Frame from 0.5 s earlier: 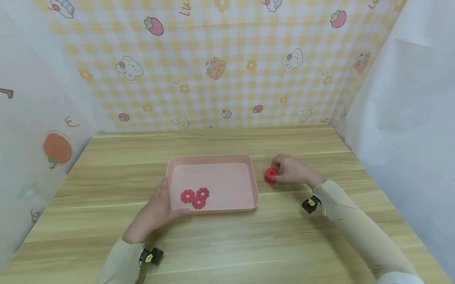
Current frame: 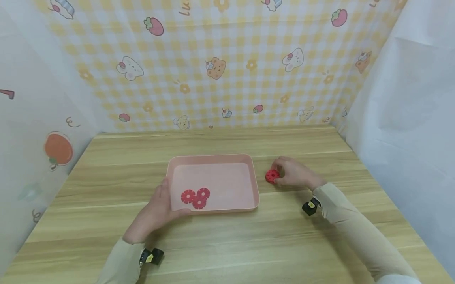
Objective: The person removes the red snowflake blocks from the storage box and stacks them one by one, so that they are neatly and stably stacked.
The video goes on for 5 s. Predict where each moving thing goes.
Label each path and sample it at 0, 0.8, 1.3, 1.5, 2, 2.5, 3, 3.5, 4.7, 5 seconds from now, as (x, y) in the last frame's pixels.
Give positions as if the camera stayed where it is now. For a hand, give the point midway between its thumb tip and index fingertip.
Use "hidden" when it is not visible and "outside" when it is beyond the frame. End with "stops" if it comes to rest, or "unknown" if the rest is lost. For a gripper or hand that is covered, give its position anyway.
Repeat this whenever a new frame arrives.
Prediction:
red snowflake block: (200, 202) (200, 202) (200, 202) (200, 202) (200, 202) (200, 202) (198, 203) (200, 191) stops
right hand: (272, 178) (264, 171) (253, 168) (245, 168) (220, 173) (203, 191) (198, 200) (200, 191) (197, 194) (197, 194)

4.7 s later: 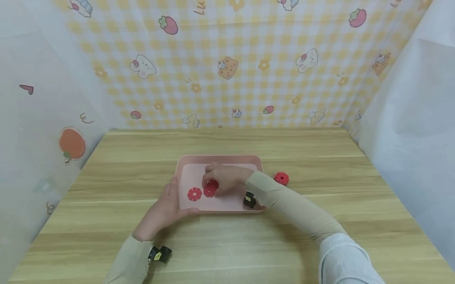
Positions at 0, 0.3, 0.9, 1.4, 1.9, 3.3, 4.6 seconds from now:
red snowflake block: (210, 190) (210, 189) (213, 185) (230, 177) (251, 173) (281, 177) (281, 177)
right hand: (206, 194) (206, 193) (212, 186) (226, 180) (247, 175) (279, 178) (245, 169)

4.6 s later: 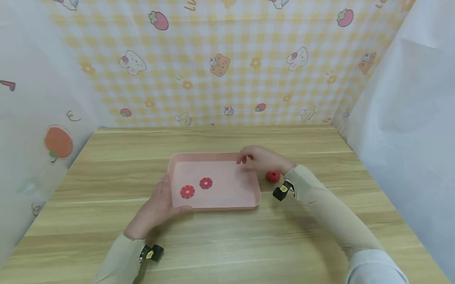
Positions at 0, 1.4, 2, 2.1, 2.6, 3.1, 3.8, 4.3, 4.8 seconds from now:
red snowflake block: (206, 183) (205, 183) (205, 184) (206, 184) (211, 174) (222, 168) (256, 165) (271, 170) (274, 173)
right hand: (237, 166) (201, 186) (201, 187) (202, 187) (208, 178) (219, 169) (252, 168) (268, 171) (273, 174)

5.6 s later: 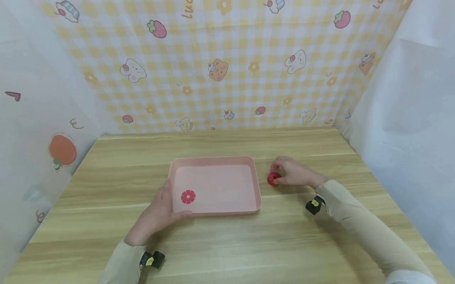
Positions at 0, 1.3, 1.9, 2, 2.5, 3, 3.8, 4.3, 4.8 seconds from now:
red snowflake block: (188, 196) (188, 196) (188, 196) (188, 196) (188, 196) (187, 197) (189, 196) (191, 192) (196, 185)
right hand: (271, 179) (244, 179) (217, 182) (211, 183) (188, 191) (184, 199) (186, 198) (188, 196) (194, 189)

